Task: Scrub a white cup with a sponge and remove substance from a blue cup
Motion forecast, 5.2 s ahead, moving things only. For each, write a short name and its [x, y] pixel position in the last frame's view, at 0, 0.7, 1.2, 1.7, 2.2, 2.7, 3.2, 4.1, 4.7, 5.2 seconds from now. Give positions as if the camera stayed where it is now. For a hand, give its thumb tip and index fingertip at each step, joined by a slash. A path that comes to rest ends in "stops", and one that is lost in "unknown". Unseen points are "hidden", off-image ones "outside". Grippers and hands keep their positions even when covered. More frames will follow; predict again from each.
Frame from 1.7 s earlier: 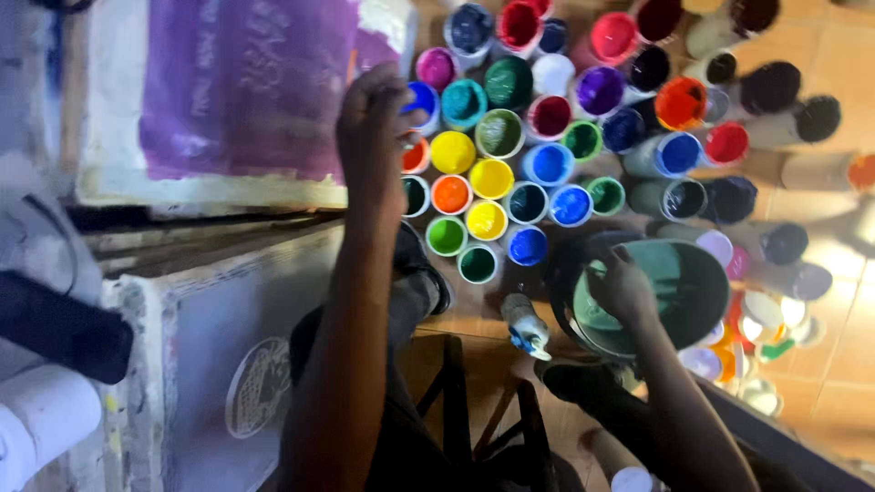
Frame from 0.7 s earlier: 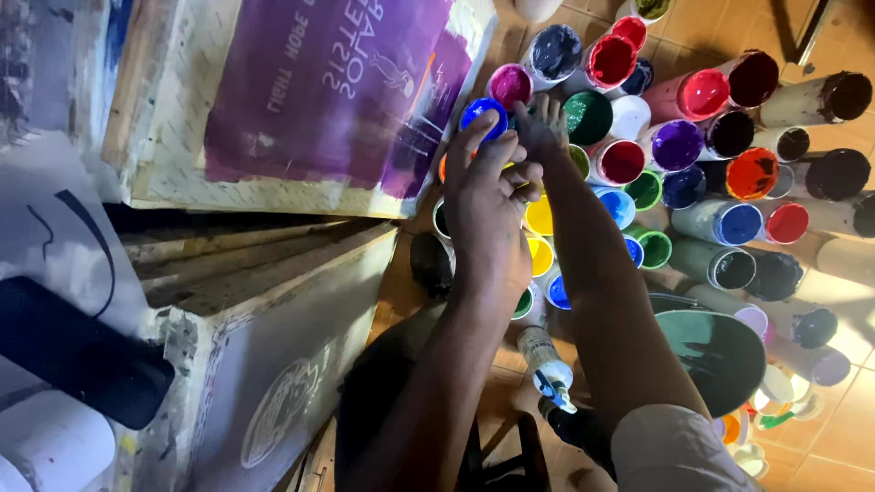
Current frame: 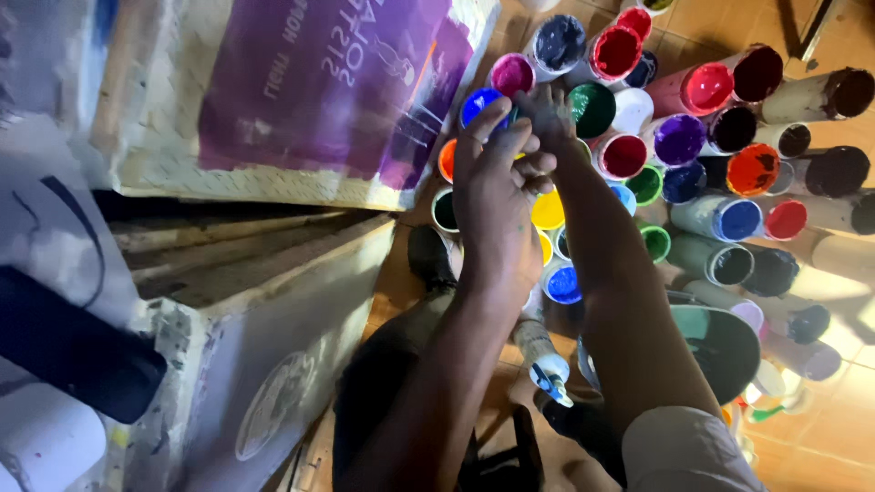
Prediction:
teal blue paint cup: hidden [588, 113] [638, 293] [584, 346] [574, 341] [572, 351] [573, 347] [564, 329] [574, 312] [577, 320]
left hand: [518, 130]/[509, 104] [565, 136]/[567, 111] [689, 342]/[671, 330] [658, 447]/[651, 441] [627, 456]/[624, 437] outside/[670, 489] [641, 491]/[655, 471] [616, 451]/[622, 422] [612, 446]/[625, 420] [618, 457]/[630, 430]
right hand: [512, 118]/[515, 92] [574, 172]/[595, 108] [697, 483]/[778, 424] outside outside outside outside outside outside outside

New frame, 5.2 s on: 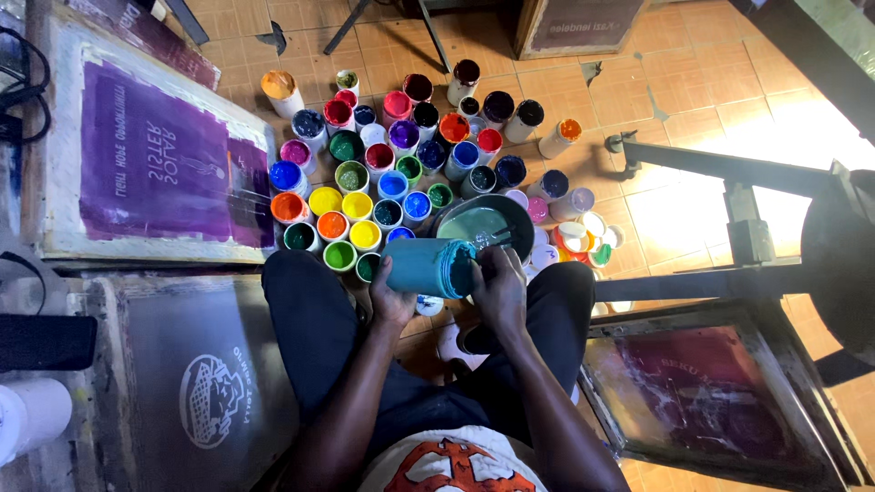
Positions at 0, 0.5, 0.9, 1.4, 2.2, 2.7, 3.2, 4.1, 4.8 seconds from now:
right hand: [471, 263]/[480, 259] [472, 266]/[473, 257] [475, 264]/[481, 255] [471, 262]/[477, 250] [475, 265]/[481, 259] [474, 275]/[480, 274] [476, 289]/[476, 278] [480, 289]/[483, 285] [478, 287]/[481, 273]

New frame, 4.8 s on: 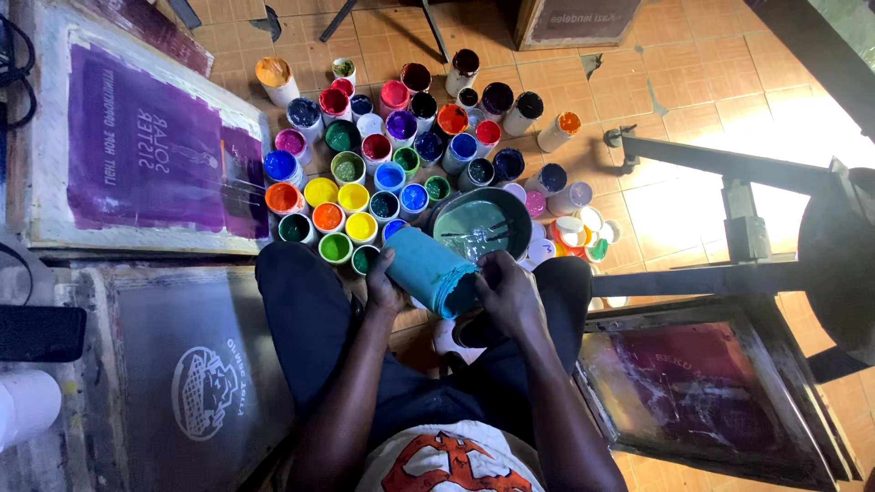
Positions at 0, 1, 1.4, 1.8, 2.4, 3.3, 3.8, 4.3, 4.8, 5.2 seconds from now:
teal blue paint cup: [432, 272] [431, 270] [427, 264] [440, 242] [437, 187] [430, 166] [433, 156] [429, 165] [426, 161] [432, 157]
left hand: [397, 241]/[400, 230] [395, 247]/[393, 230] [387, 243]/[388, 236] [394, 216]/[400, 213] [400, 165]/[401, 165] [405, 141]/[394, 132] [413, 137]/[401, 121] [405, 137]/[396, 131] [395, 135]/[393, 132] [406, 132]/[396, 124]
right hand: [475, 281]/[478, 266] [478, 281]/[478, 270] [476, 263]/[473, 257] [491, 236]/[490, 233] [479, 185]/[483, 177] [475, 177]/[478, 183] [471, 175]/[473, 178] [466, 179]/[466, 186] [470, 179]/[471, 171] [464, 188]/[469, 185]

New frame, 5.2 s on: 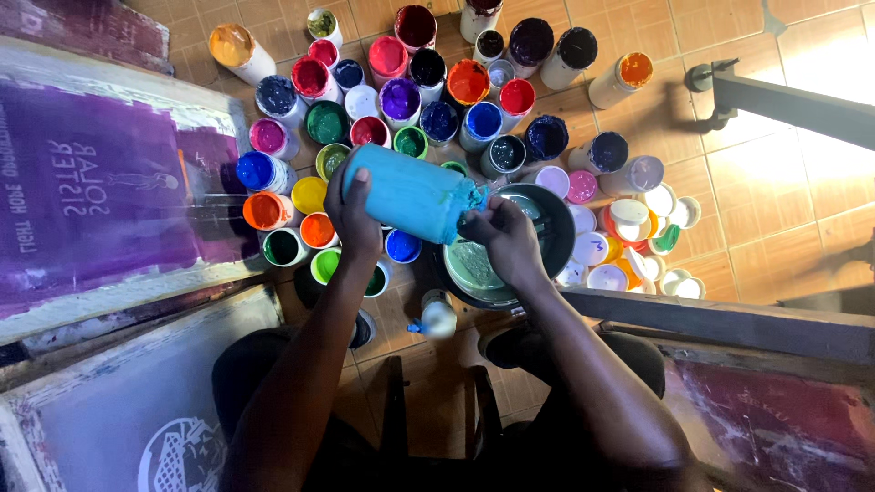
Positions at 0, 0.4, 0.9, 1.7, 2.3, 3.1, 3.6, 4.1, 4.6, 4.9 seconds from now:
teal blue paint cup: [412, 194] [415, 192] [421, 190] [440, 209] [434, 207] [439, 200] [436, 200] [435, 201] [430, 187] [433, 185]
left hand: [366, 167]/[356, 148] [378, 172]/[360, 138] [377, 176]/[352, 137] [410, 185]/[403, 167] [409, 190]/[391, 164] [406, 180]/[397, 159] [410, 183]/[393, 159] [407, 186]/[386, 162] [378, 171]/[386, 154] [384, 171]/[389, 144]
right hand: [466, 221]/[474, 214] [460, 223]/[463, 219] [466, 219]/[472, 211] [492, 202]/[505, 200] [493, 199]/[499, 199] [494, 181]/[502, 175] [495, 181]/[500, 176] [490, 205]/[497, 198] [513, 184]/[519, 164] [488, 194]/[501, 171]

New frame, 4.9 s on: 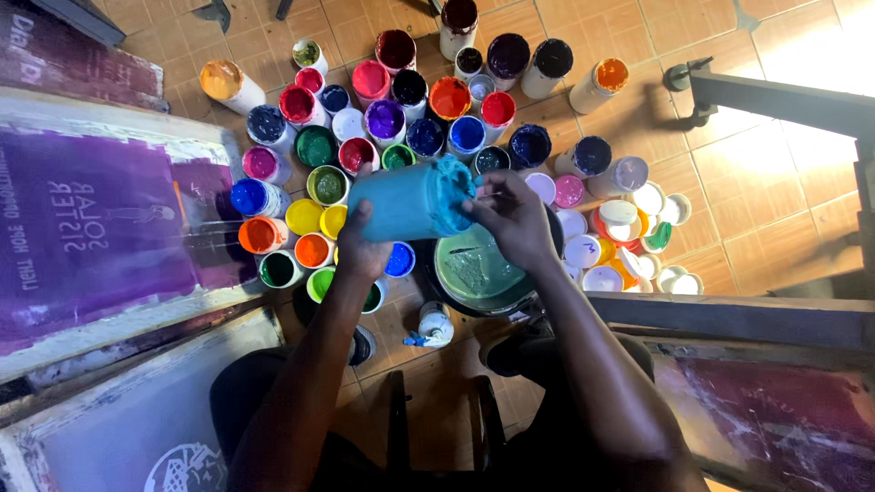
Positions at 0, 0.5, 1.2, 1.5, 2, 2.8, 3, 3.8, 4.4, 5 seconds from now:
teal blue paint cup: [412, 201] [440, 227] [435, 231] [433, 228] [431, 223] [421, 216] [424, 220] stops
left hand: [362, 191]/[368, 165] [371, 195]/[422, 193] [403, 215]/[404, 195] [399, 214]/[399, 189] [399, 207]/[393, 184] [391, 201]/[379, 183] [398, 208]/[384, 185] [406, 211]/[388, 182] stops
right hand: [466, 206]/[477, 183] [480, 202]/[479, 192] [476, 209]/[473, 206] [479, 209]/[478, 208] [486, 204]/[473, 193] [479, 204]/[471, 203] [479, 208]/[474, 202] [491, 192]/[488, 190] [496, 194]/[486, 184] [498, 194]/[490, 202]

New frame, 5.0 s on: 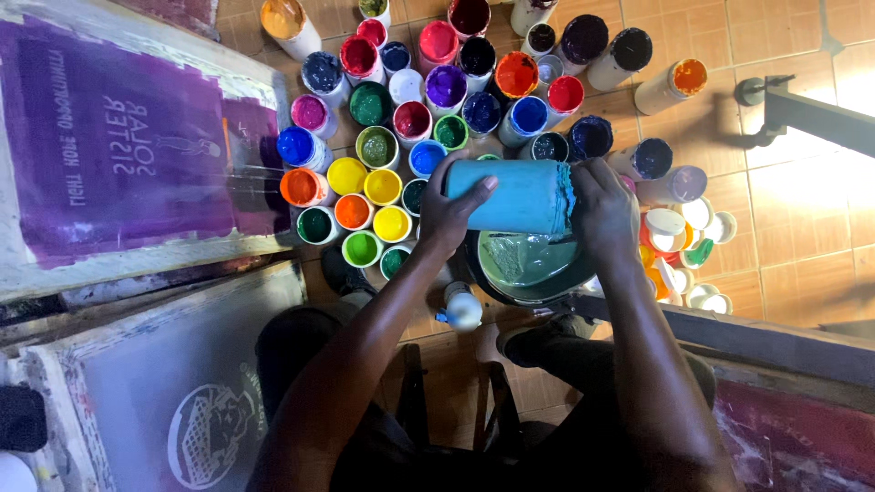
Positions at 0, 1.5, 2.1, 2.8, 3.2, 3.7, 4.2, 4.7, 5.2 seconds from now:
left hand: [495, 180]/[466, 149] [486, 188]/[462, 166] [491, 187]/[469, 158] [492, 182]/[468, 154] [492, 189]/[466, 157] [480, 179]/[476, 174] [480, 179]/[495, 191] [474, 186]/[480, 185] [468, 181]/[478, 170]
right hand: [581, 182]/[570, 189] [558, 209]/[554, 201] [573, 201]/[574, 191] [570, 197]/[563, 187] [560, 200]/[562, 199] [564, 205]/[577, 197] [578, 201]/[581, 193] [581, 197]/[583, 187] [625, 185]/[621, 183]

